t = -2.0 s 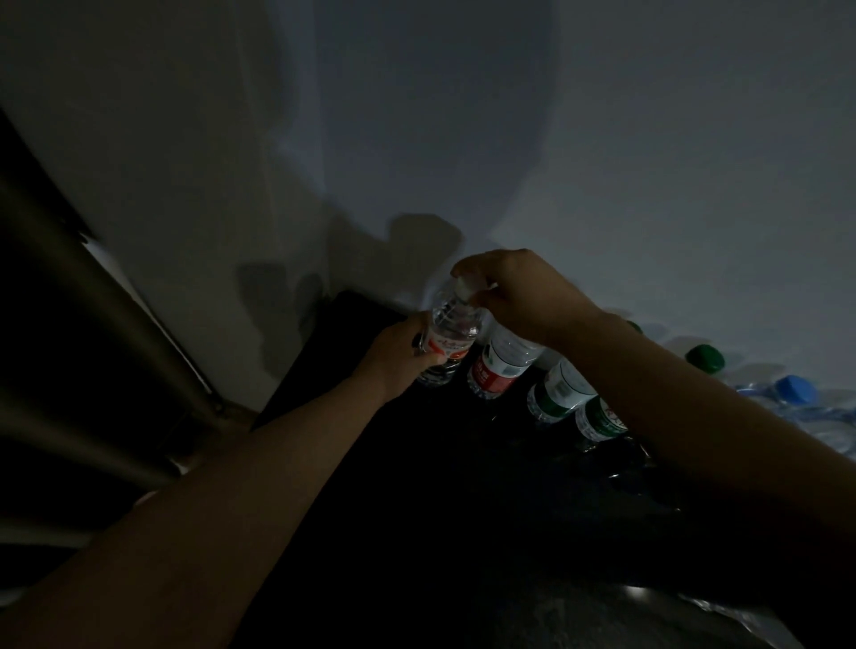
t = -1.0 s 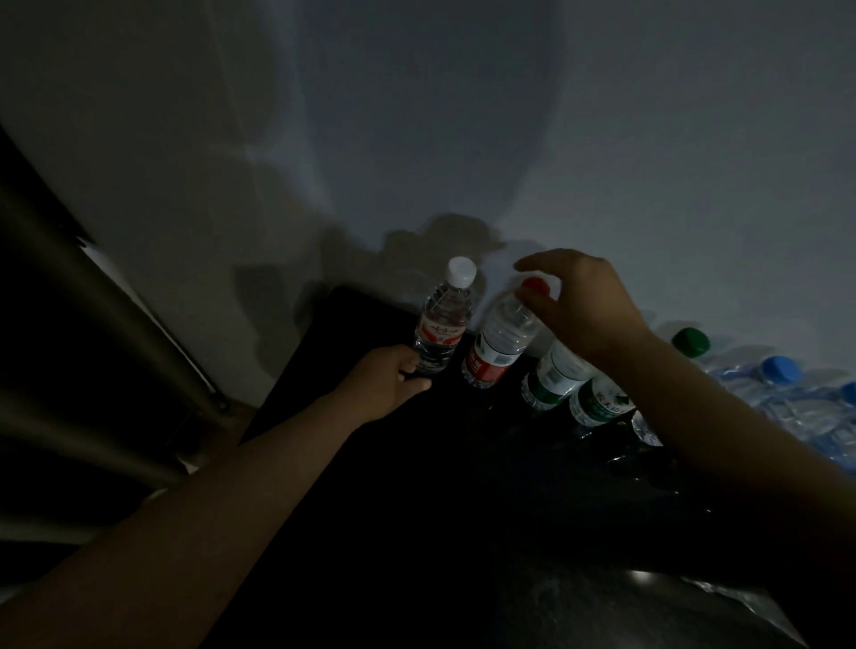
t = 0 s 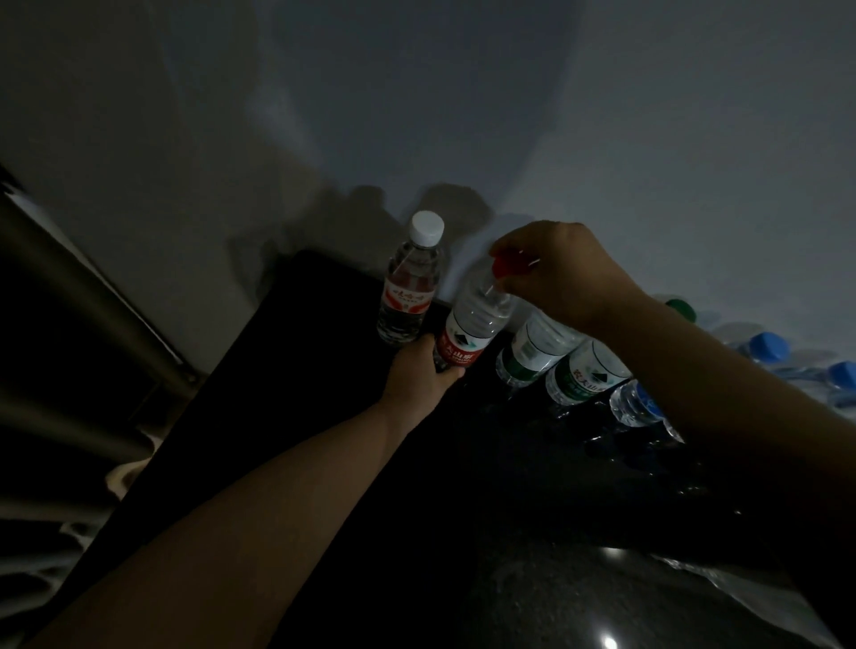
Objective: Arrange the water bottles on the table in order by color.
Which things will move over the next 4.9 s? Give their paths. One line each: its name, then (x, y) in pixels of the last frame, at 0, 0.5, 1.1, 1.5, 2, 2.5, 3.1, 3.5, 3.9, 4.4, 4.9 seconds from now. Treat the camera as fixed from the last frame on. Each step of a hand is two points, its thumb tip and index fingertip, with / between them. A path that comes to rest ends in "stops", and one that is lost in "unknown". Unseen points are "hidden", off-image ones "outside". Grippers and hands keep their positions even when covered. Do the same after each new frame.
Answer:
red-capped water bottle: (477, 313) (477, 310) (460, 302) stops
green-capped water bottle: (542, 341) (542, 341) (542, 341) (542, 341) (542, 341) (542, 341) (546, 328) (547, 331) (548, 327) (546, 329) (521, 320)
left hand: (462, 369)/(441, 345) (459, 360)/(445, 348) (453, 362)/(433, 337) (453, 366)/(432, 335) (449, 380)/(435, 360) (512, 399)/(486, 355) (550, 382)/(508, 345) (534, 380)/(520, 340) (544, 379)/(517, 348) (532, 383)/(517, 352) (507, 388)/(483, 358)
right hand: (503, 281)/(492, 249) (504, 286)/(492, 247) (483, 272)/(473, 232) (485, 262)/(473, 223) (550, 291)/(555, 241) (595, 307)/(583, 262) (596, 301)/(580, 265) (593, 299)/(590, 268) (590, 290)/(595, 262) (596, 295)/(584, 267) (563, 285)/(551, 252)

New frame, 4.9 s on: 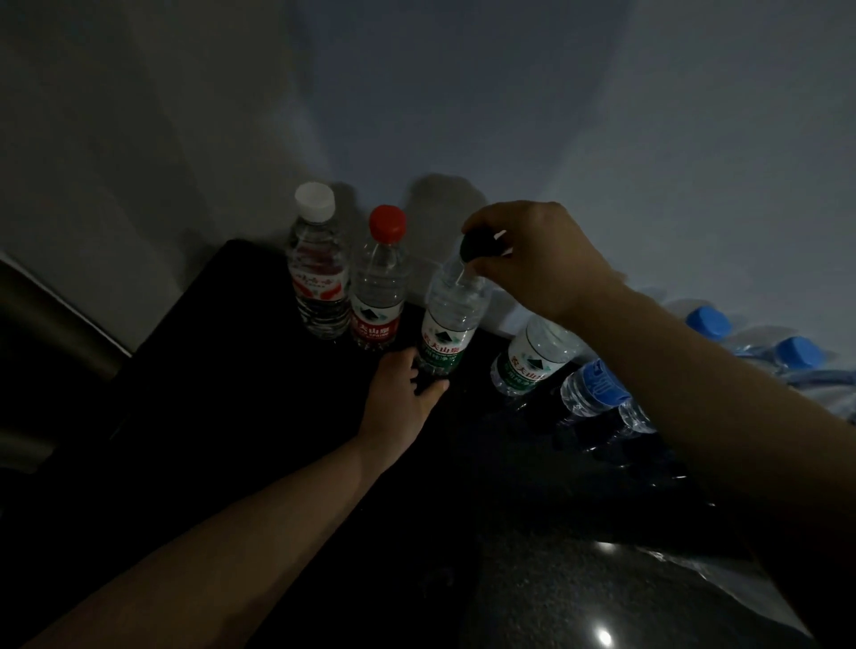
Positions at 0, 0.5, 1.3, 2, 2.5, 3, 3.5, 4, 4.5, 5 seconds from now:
green-capped water bottle: (455, 305) (435, 300) stops
green-capped water bottle: (543, 348) (543, 348) (543, 348) (543, 348) (540, 338) (539, 335) (507, 329) (486, 321) (493, 317) (500, 318)
left hand: (442, 379)/(420, 348) (429, 383)/(399, 346) (428, 389)/(410, 359) (519, 393)/(494, 358) (536, 386)/(517, 348) (544, 384)/(520, 352) (517, 377)/(487, 352) (479, 394)/(450, 355) (487, 401)/(451, 351) (480, 396)/(454, 357)
right hand: (474, 261)/(463, 226) (450, 255)/(444, 221) (487, 278)/(491, 225) (605, 319)/(617, 266) (588, 295)/(595, 265) (591, 298)/(587, 267) (545, 295)/(548, 265) (515, 283)/(519, 254) (515, 277)/(519, 245) (525, 288)/(543, 229)

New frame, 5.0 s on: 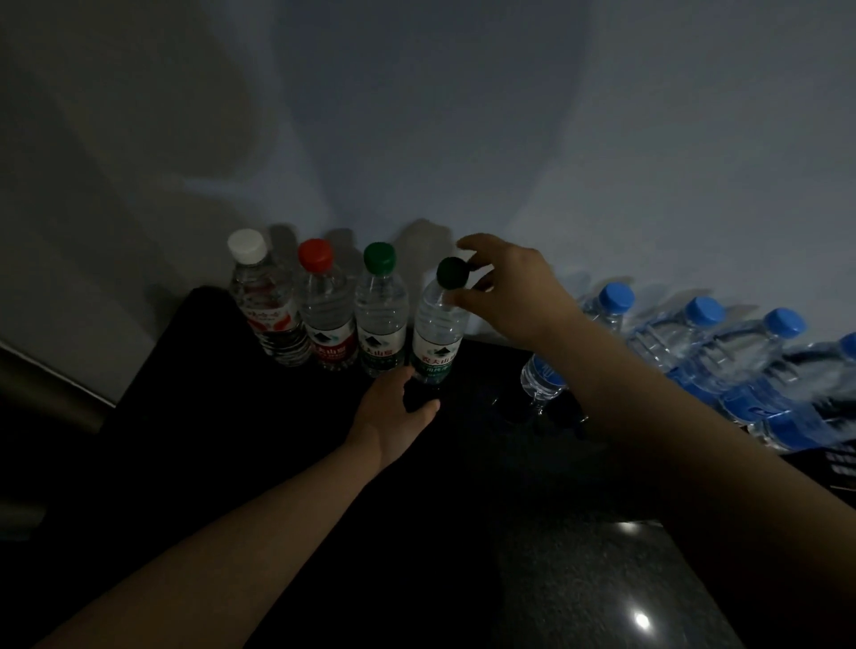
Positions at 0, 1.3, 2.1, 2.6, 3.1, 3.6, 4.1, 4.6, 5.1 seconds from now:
blue-capped water bottle: (559, 360) (581, 344) (551, 342) (512, 338) (502, 335) (499, 332) (502, 336) (492, 332) (491, 332)
left hand: (436, 396)/(412, 364) (544, 404)/(515, 365) (541, 383)/(524, 354) (497, 390)/(480, 386) (490, 396)/(468, 371) (485, 400)/(459, 375) (470, 406)/(451, 385) (446, 403)/(429, 385) (463, 401)/(449, 385)
right hand: (445, 293)/(456, 238) (598, 301)/(604, 280) (573, 309)/(576, 280) (523, 305)/(526, 277) (512, 298)/(513, 270) (509, 296)/(514, 265) (517, 306)/(522, 252) (518, 293)/(517, 265) (518, 302)/(524, 254)

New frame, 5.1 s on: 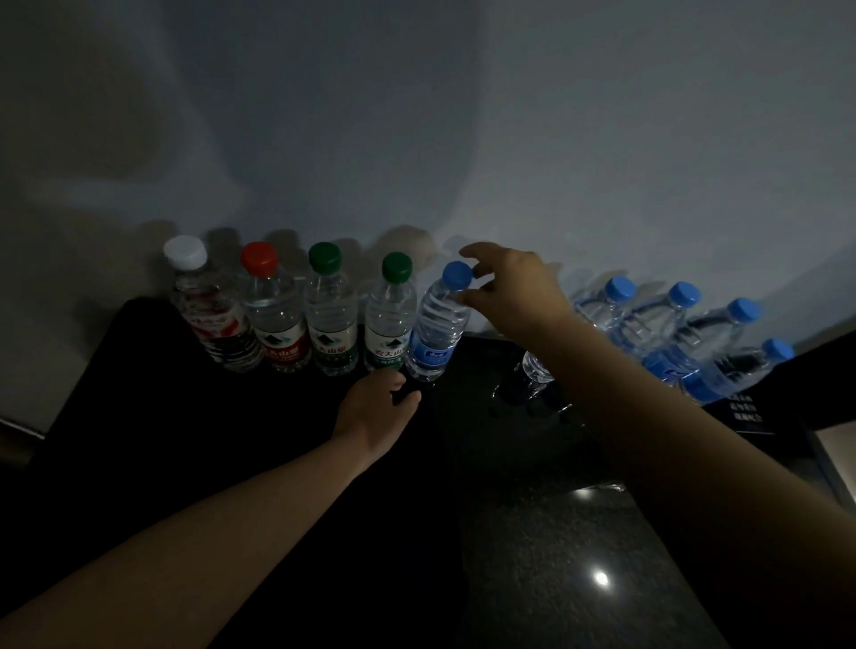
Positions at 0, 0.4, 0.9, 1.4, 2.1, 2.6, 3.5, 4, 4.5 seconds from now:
blue-capped water bottle: (582, 329) (582, 329) (582, 329) (587, 329) (556, 330) (503, 327) (491, 325) stops
left hand: (417, 389)/(404, 375) (478, 405)/(465, 392) (553, 388)/(530, 366) (579, 369)/(552, 346) (557, 370)/(536, 347) (510, 370)/(485, 364) (491, 391)/(455, 367) (518, 391)/(498, 375) (589, 398)/(567, 379)
right hand: (459, 292)/(462, 246) (598, 303)/(597, 289) (623, 303)/(623, 269) (622, 298)/(610, 276) (592, 302)/(579, 276) (532, 298)/(519, 273) (510, 292)/(504, 267) (624, 313)/(620, 291) (695, 310)/(695, 275)

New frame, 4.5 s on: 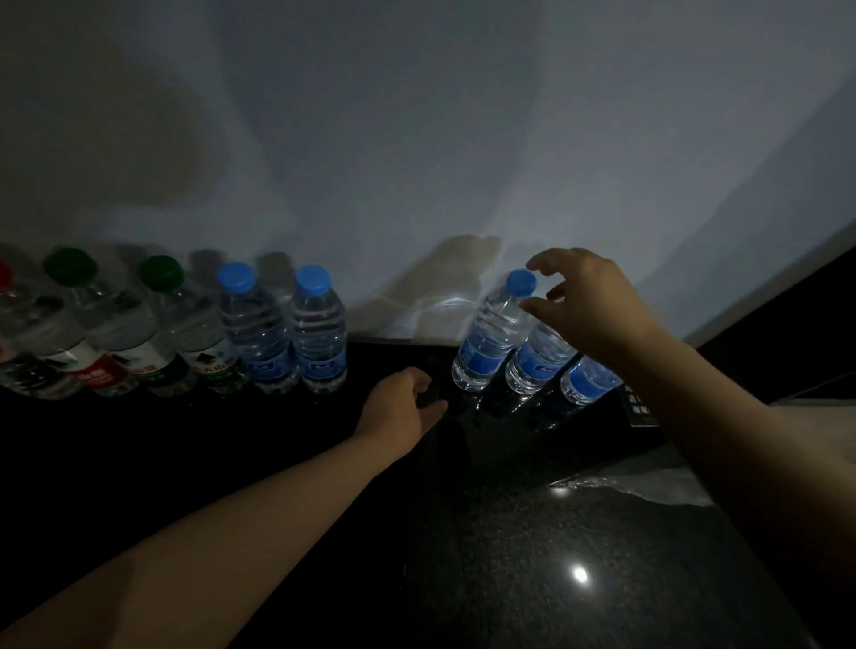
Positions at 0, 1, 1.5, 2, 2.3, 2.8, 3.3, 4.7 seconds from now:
blue-capped water bottle: (491, 335) (497, 329) (488, 335) (483, 337) (475, 339) (418, 336) (387, 335) (376, 337)
left hand: (444, 403)/(428, 382) (496, 378)/(474, 350) (489, 380)/(468, 353) (480, 384)/(457, 356) (471, 384)/(460, 367) (421, 382)/(406, 365) (386, 392)/(370, 371) (371, 399)/(355, 374)
right hand: (521, 299)/(525, 260) (507, 293)/(517, 275) (489, 297)/(523, 288) (504, 308)/(494, 284) (489, 305)/(487, 288) (418, 291)/(418, 275) (379, 292)/(382, 275) (373, 309)/(388, 263)

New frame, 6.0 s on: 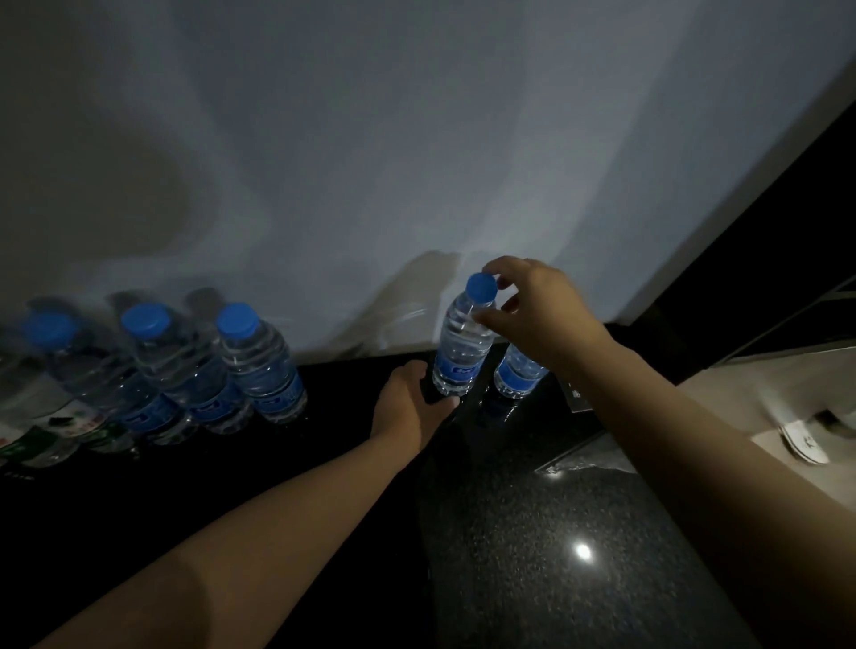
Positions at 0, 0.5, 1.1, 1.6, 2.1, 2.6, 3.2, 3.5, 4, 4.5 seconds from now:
blue-capped water bottle: (464, 339) (464, 336) (408, 345) (341, 355) (313, 361) (315, 357) (323, 354) stops
blue-capped water bottle: (527, 364) (527, 364) (527, 364) (527, 364) (527, 364) (527, 364) (527, 364) (527, 364) (531, 358) (510, 375)
left hand: (454, 396)/(429, 371) (478, 386)/(456, 363) (426, 391)/(407, 370) (370, 399)/(349, 379) (342, 399)/(328, 423) (341, 400)/(328, 412) (336, 420)/(325, 420) (405, 415)/(389, 395) (474, 419)/(453, 395) (476, 429)/(449, 386)
right hand: (474, 311)/(481, 268) (468, 307)/(473, 278) (407, 314)/(411, 284) (332, 323)/(335, 292) (301, 330)/(301, 300) (298, 323)/(302, 290) (360, 334)/(367, 293) (499, 327)/(504, 301) (550, 333)/(535, 295) (519, 336)/(530, 324)

